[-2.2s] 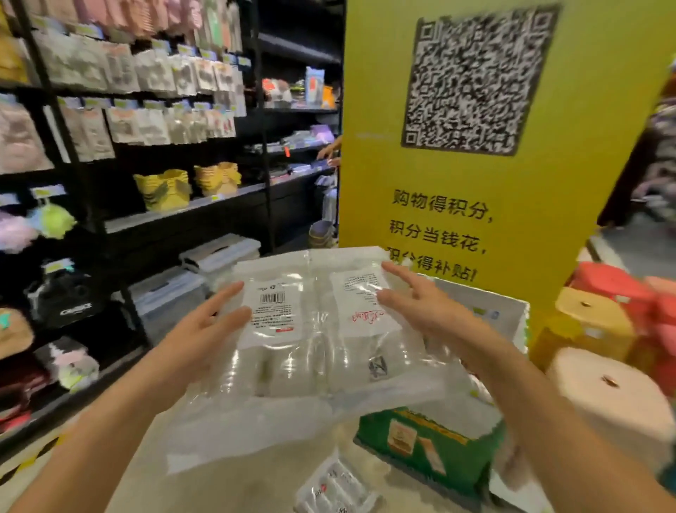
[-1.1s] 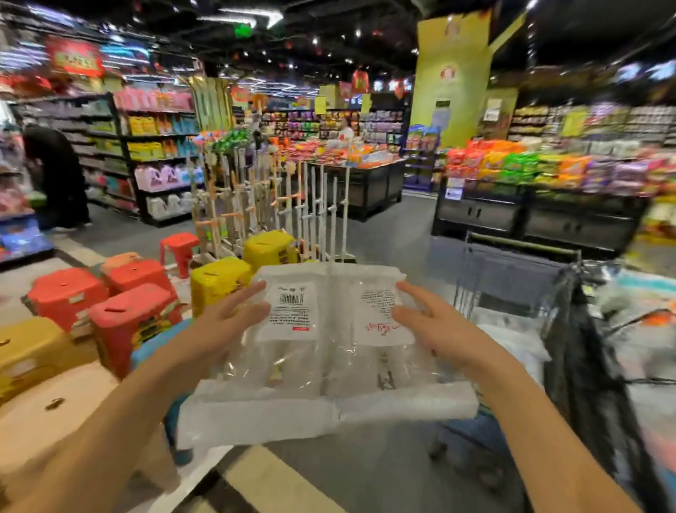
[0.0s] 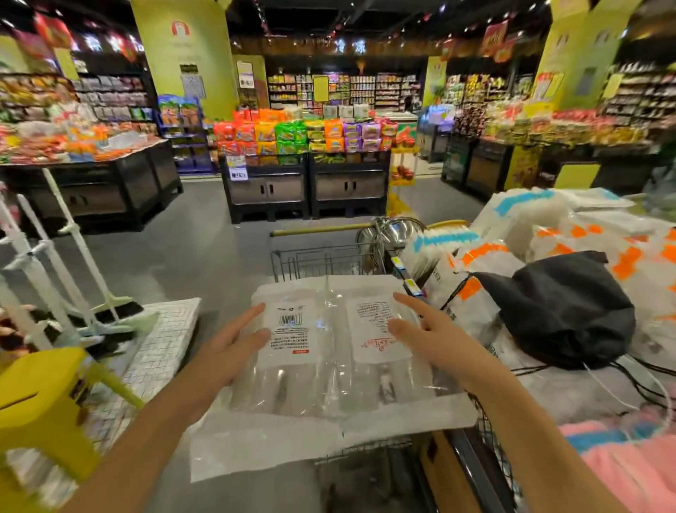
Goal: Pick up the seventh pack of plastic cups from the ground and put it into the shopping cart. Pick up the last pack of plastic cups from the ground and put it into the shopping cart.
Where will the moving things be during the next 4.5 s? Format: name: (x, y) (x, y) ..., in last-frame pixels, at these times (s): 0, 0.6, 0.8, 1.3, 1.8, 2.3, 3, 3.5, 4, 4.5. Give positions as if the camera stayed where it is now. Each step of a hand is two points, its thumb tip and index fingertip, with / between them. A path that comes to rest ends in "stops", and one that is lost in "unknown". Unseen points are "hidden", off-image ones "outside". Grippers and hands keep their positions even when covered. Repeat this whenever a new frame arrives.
clear pack of plastic cups with barcode label: (330, 362) (323, 293) (323, 281) (339, 295) (348, 314) stops
left hand: (271, 329)/(268, 302) (290, 273)/(288, 257) (293, 265)/(291, 251) (316, 288)/(311, 276) (326, 311)/(325, 299) (303, 251)/(298, 246) (25, 341)/outside unknown
right hand: (387, 321)/(391, 290) (360, 272)/(366, 258) (358, 266)/(364, 253) (363, 287)/(365, 276) (367, 305)/(368, 296) (333, 251)/(331, 247) (120, 292)/(102, 279) unknown

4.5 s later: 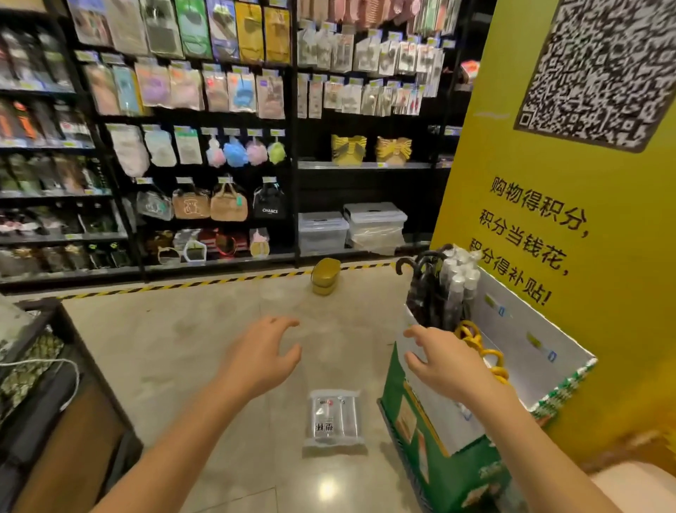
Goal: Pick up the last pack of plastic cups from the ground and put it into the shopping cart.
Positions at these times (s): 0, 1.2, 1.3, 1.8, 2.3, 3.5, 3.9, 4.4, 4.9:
clear pack of plastic cups with black lettering: (334, 418) (334, 418) (334, 418) (332, 407) (296, 272) (78, 294) outside hidden hidden
left hand: (302, 343)/(300, 316) (316, 356)/(313, 350) (315, 378)/(312, 370) (314, 403)/(311, 390) (274, 266)/(271, 258) (47, 297)/outside unknown
right hand: (405, 348)/(404, 327) (358, 367)/(359, 362) (355, 387)/(356, 381) (346, 400)/(347, 387) (314, 264)/(314, 255) (79, 235)/(39, 224) outside unknown

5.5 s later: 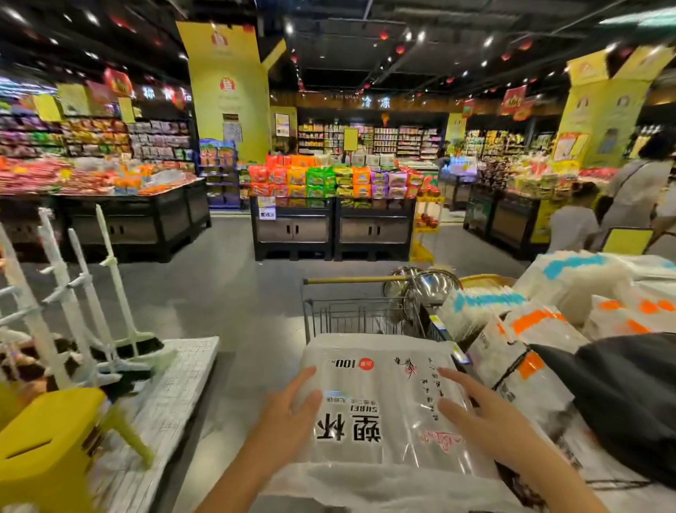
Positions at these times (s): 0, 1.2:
clear pack of plastic cups with black lettering: (382, 421) (399, 440)
left hand: (319, 387)/(320, 362) (371, 437)/(365, 416)
right hand: (434, 399)/(432, 364) (430, 439)/(427, 419)

